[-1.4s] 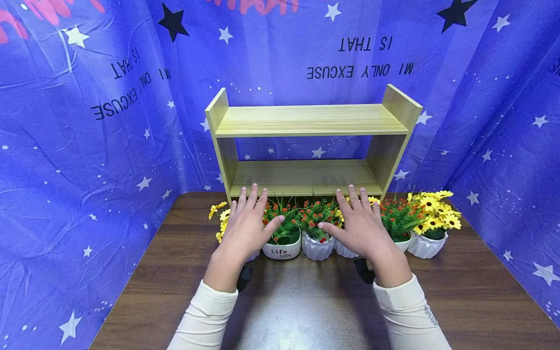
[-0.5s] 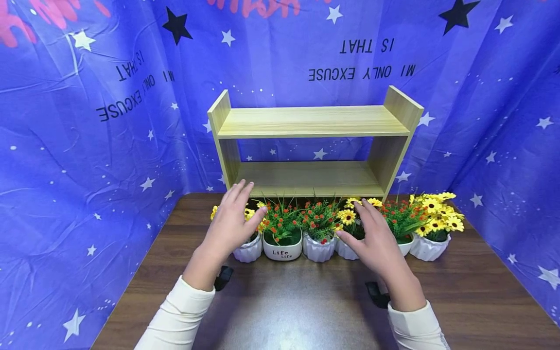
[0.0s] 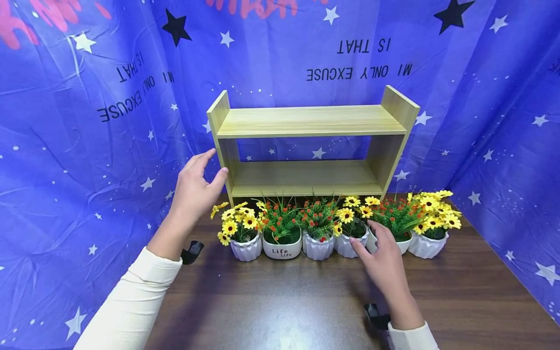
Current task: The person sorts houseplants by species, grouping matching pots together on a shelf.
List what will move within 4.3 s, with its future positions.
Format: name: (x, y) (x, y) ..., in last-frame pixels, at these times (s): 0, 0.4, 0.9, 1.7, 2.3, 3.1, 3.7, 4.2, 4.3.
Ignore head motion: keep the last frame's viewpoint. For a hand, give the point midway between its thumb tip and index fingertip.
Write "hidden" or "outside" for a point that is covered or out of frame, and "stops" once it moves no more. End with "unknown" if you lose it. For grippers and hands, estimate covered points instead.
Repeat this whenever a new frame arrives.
left hand: (219, 159) (212, 147) (222, 140) stops
right hand: (362, 230) (364, 238) (361, 239) (360, 239) (360, 244) stops

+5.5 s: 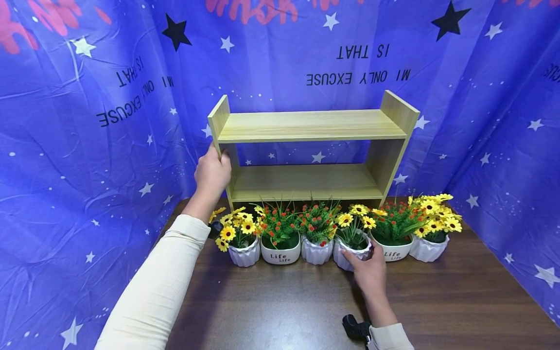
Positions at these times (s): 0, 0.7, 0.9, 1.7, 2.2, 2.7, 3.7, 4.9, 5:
yellow daisies in white ribbed pot: (353, 237) (365, 232) (367, 228) (382, 196) (397, 165) (407, 126) (382, 99) (365, 89) (364, 89)
right hand: (359, 248) (373, 243) (376, 240) (391, 209) (406, 179) (416, 141) (394, 109) (372, 98) (371, 98)

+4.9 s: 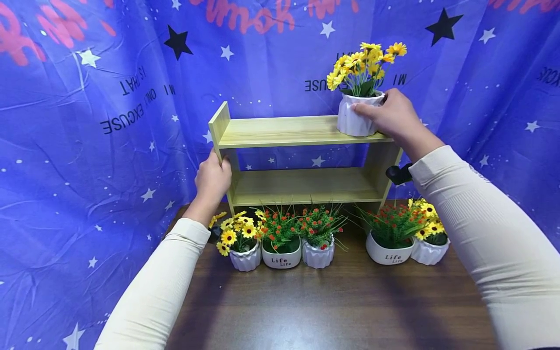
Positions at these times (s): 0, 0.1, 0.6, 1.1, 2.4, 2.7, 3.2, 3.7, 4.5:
right hand: (368, 102) (368, 102) (383, 108) (443, 171) (435, 243) (437, 243) (439, 242) (440, 243) (443, 244)

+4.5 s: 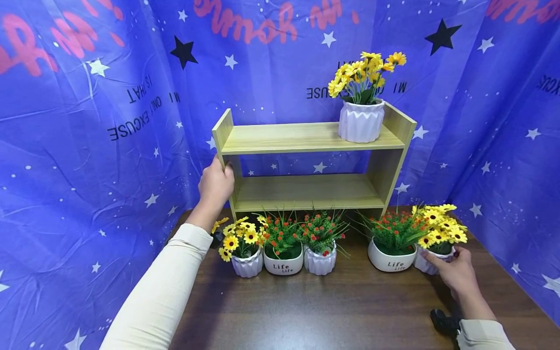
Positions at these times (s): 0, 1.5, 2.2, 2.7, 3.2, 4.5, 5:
yellow daisies in white ribbed pot: (437, 241) (457, 210) (457, 186) (434, 163) (408, 132) (325, 106) (314, 101)
right hand: (445, 249) (462, 226) (460, 202) (435, 178) (409, 150) (332, 120) (320, 118)

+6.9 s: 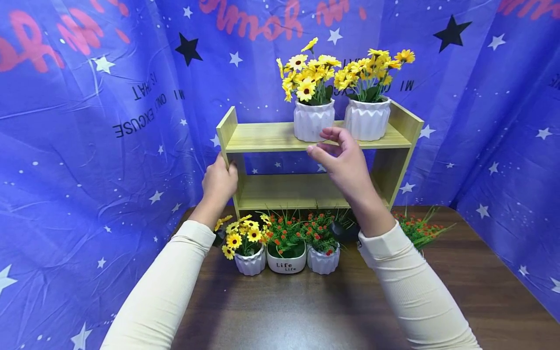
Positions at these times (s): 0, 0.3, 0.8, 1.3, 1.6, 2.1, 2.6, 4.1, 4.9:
right hand: (314, 140) (281, 192) (239, 269) (255, 269) (256, 265) (255, 258) stops

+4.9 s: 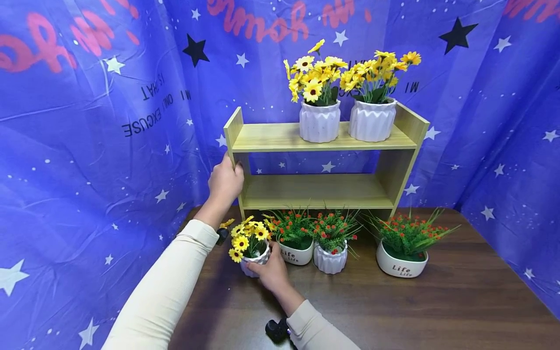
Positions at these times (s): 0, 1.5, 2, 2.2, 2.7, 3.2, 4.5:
yellow daisies in white ribbed pot: (252, 247) (270, 246) (284, 215) (289, 191) (282, 133) (272, 116) (265, 103)
right hand: (256, 256) (275, 253) (292, 222) (297, 200) (290, 143) (279, 125) (273, 110)

